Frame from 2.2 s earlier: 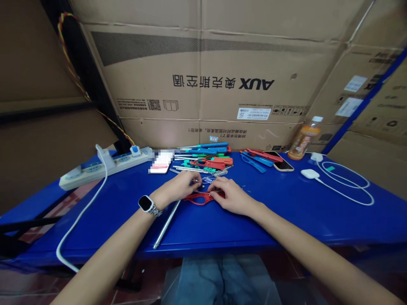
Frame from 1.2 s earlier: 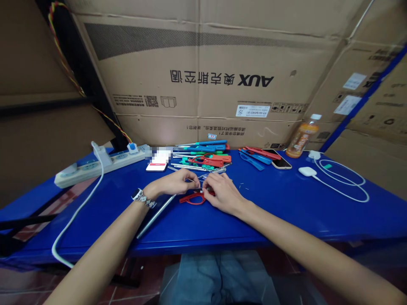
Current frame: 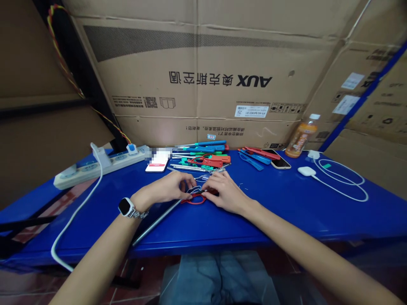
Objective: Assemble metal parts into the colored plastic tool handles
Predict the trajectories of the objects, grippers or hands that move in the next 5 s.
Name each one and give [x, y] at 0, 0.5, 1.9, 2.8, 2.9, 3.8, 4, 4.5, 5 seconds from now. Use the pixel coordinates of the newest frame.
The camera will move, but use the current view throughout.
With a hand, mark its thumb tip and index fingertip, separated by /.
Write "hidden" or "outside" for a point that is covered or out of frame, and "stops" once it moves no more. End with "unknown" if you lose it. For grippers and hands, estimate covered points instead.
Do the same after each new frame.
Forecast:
silver metal tube with wires: [158, 221] [156, 221] [167, 189] [166, 190] [166, 191] [172, 190] hidden hidden hidden
left hand: [194, 197]/[196, 190] [196, 190]/[197, 193] [203, 192]/[207, 193] [200, 194]/[202, 198] [201, 195]/[203, 200] [195, 190]/[198, 188] [195, 190]/[196, 191] [192, 190]/[193, 194] [189, 193]/[190, 198]
right hand: [203, 194]/[204, 193] [206, 196]/[204, 195] [210, 192]/[207, 194] [216, 195]/[206, 193] [217, 193]/[205, 191] [213, 193]/[209, 195] [207, 190]/[207, 192] [204, 188]/[203, 192] [206, 187]/[205, 191]

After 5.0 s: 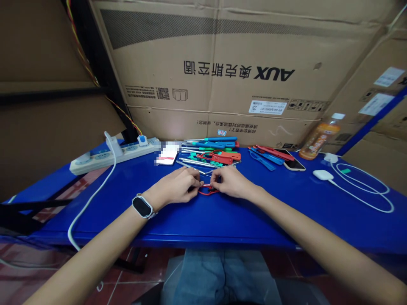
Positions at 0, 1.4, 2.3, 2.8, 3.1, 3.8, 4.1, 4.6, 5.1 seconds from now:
left hand: [197, 188]/[198, 193] [200, 183]/[202, 188] [196, 189]/[201, 192] [198, 189]/[201, 191] [198, 189]/[202, 192] [194, 189]/[202, 182] [194, 186]/[200, 187] stops
right hand: [214, 183]/[213, 187] [216, 185]/[213, 189] [212, 184]/[212, 187] [209, 184]/[210, 187] [209, 185]/[210, 188] [215, 185]/[214, 188] [217, 185]/[215, 187] [204, 186]/[205, 186] [203, 186]/[203, 187]

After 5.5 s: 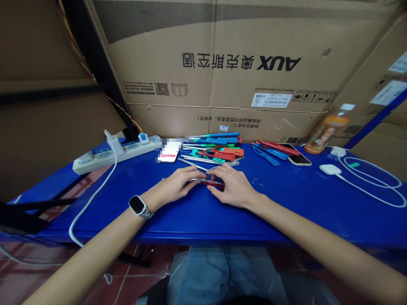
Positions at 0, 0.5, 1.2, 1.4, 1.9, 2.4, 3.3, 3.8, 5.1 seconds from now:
red plastic handle shell: [218, 184] [218, 187] [218, 187] [219, 190] [220, 192] [220, 190] [221, 187] [221, 186] [226, 187]
left hand: [201, 181]/[207, 180] [203, 184]/[209, 184] [204, 185]/[206, 179] [204, 185]/[205, 181] [203, 185]/[211, 184] [205, 186]/[211, 187] [206, 185]/[211, 187] [205, 183]/[209, 185] [216, 187]/[217, 189]
right hand: [209, 186]/[208, 179] [212, 184]/[208, 186] [209, 187]/[208, 187] [208, 185]/[209, 187] [209, 185]/[210, 185] [215, 188]/[212, 191] [215, 188]/[213, 187] [222, 184]/[218, 183] [235, 189]/[230, 188]

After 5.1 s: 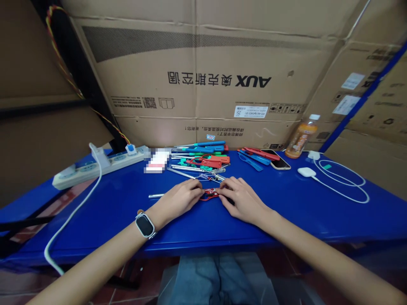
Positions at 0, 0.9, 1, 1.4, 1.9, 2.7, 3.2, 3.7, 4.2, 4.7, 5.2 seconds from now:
small green plastic trigger: hidden hidden hidden hidden hidden hidden hidden [197, 162] [203, 176] [202, 191] [201, 190]
left hand: [202, 195]/[204, 197] [202, 195]/[204, 197] [202, 195]/[204, 195] [200, 193]/[203, 192] [204, 196]/[201, 190] [201, 191]/[199, 188] [196, 174]/[196, 178] [194, 171]/[197, 169] [198, 177]/[198, 178] [200, 187]/[201, 189] [197, 187]/[198, 190]
right hand: [221, 196]/[216, 195] [220, 190]/[218, 194] [220, 190]/[218, 194] [216, 181]/[214, 185] [206, 166]/[207, 164] [210, 165]/[208, 165] [204, 167]/[205, 165] [201, 163]/[201, 164] [204, 175]/[208, 176] [212, 190]/[208, 192] [213, 194]/[209, 197]

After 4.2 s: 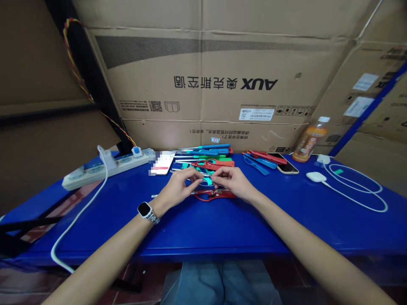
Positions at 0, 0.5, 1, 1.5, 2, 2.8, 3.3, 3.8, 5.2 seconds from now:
small green plastic trigger: [207, 180] [206, 195] [206, 194] [205, 194] [207, 194] [210, 193] stops
left hand: [202, 180]/[203, 181] [204, 190]/[206, 193] [201, 191]/[202, 194] [200, 191]/[201, 195] [201, 192]/[204, 194] [200, 198]/[201, 201] [202, 197]/[201, 201] [202, 196]/[201, 201] [203, 193]/[204, 193]
right hand: [208, 179]/[212, 180] [217, 195]/[213, 197] [218, 198]/[214, 202] [218, 199]/[214, 201] [218, 199]/[213, 201] [210, 194]/[209, 193] [211, 193]/[210, 193] stops

